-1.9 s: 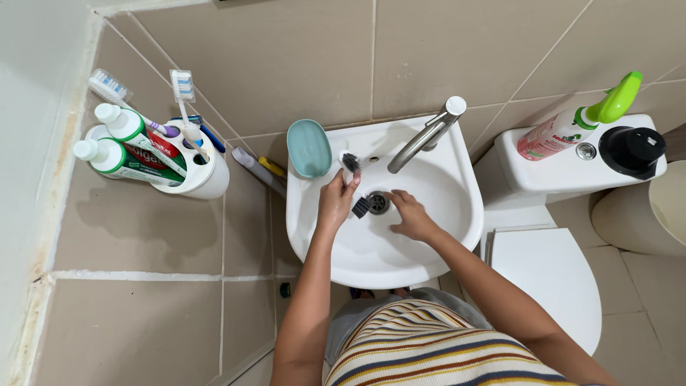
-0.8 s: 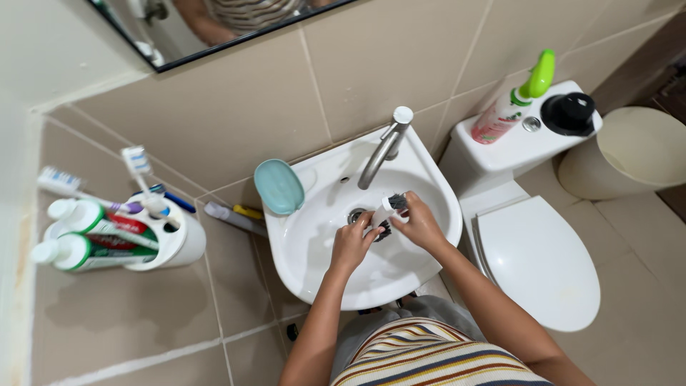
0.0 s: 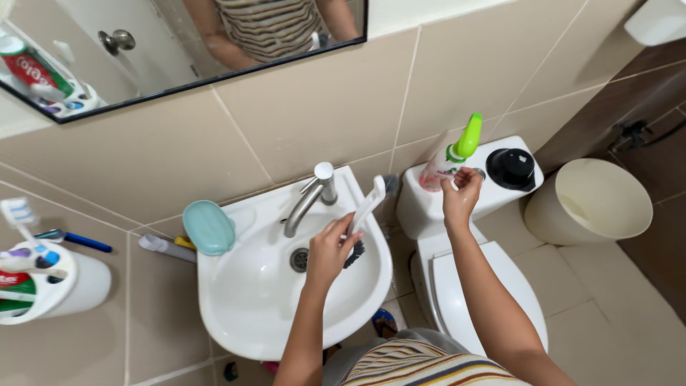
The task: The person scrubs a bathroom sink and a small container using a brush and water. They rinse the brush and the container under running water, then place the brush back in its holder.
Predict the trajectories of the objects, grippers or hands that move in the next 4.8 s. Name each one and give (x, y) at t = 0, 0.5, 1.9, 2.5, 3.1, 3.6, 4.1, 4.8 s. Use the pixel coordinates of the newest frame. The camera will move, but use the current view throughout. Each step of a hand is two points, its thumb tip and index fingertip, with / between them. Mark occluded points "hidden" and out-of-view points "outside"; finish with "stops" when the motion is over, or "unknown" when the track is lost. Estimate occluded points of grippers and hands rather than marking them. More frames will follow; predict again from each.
white scrub brush with dark bristles: (363, 214) (355, 205) (235, 338) (212, 373) outside outside outside outside
spray bottle with green trigger head: (450, 159) (440, 159) (275, 305) (254, 333) outside outside outside outside
left hand: (361, 234)/(352, 214) (359, 218)/(349, 201) (242, 350)/(224, 345) (224, 378)/(205, 376) outside outside outside outside
right hand: (443, 178)/(462, 168) (438, 146)/(444, 144) (273, 311)/(259, 254) (253, 342)/(253, 279) outside outside outside outside

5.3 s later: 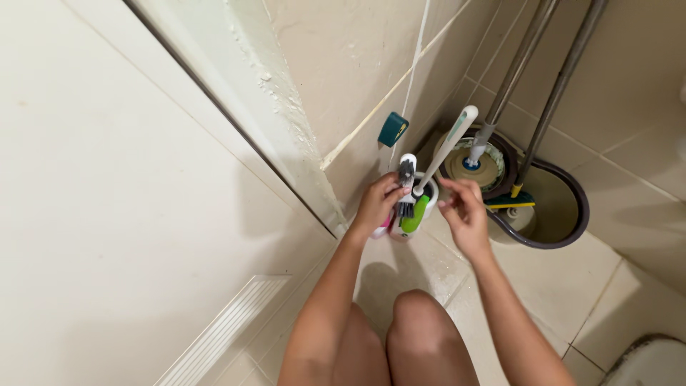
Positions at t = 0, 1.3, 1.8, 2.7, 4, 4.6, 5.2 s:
left hand: (407, 191)/(406, 181) (396, 195)/(395, 185) (390, 192)/(392, 181) outside outside outside outside
right hand: (440, 206)/(443, 182) (401, 190)/(401, 179) (410, 191)/(402, 165) outside unknown

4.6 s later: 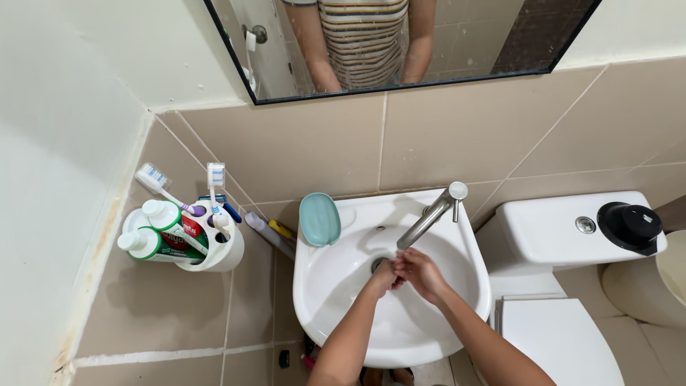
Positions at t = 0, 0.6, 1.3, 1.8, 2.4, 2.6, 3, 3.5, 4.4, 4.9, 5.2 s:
left hand: (403, 261)/(404, 272) (391, 251)/(402, 262) (399, 244)/(401, 258) (401, 251)/(408, 257) (384, 271)/(383, 283) (385, 279)/(392, 285) (385, 256)/(394, 264) (394, 210)/(404, 217) (430, 245)/(440, 253) (400, 277)/(405, 295) (351, 303)/(341, 303)
right hand: (410, 251)/(403, 253) (380, 239)/(389, 258) (387, 234)/(387, 248) (382, 256)/(389, 268) (396, 249)/(389, 257) (406, 253)/(395, 253) (426, 261)/(414, 259) (414, 257)/(404, 259) (439, 273)/(428, 273) (421, 259)/(404, 259) (411, 259)/(394, 259)

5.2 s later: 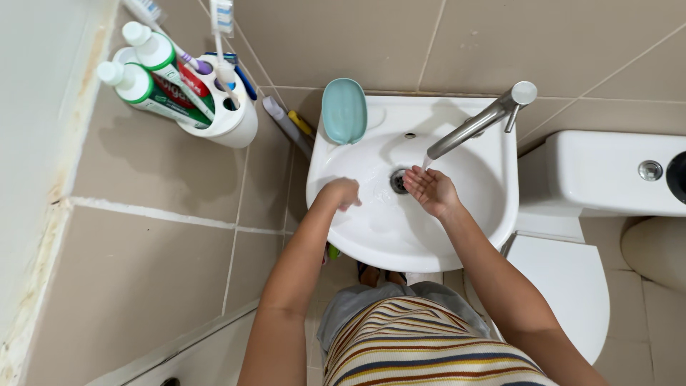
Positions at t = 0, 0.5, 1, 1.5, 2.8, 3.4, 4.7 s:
metal faucet lever: (511, 119) (511, 119) (511, 119) (503, 124) (481, 109) stops
left hand: (359, 205)/(350, 204) (408, 176)/(412, 179) (429, 167)/(420, 180) (420, 188)/(418, 182) (411, 203)/(409, 194) (417, 210)/(425, 192) (414, 213)/(410, 216)
right hand: (431, 171)/(413, 169) (419, 189)/(425, 173) (439, 192)/(444, 187) (499, 151)/(490, 136) (434, 180)/(431, 179) (411, 194)/(400, 195) (406, 219)/(405, 212)

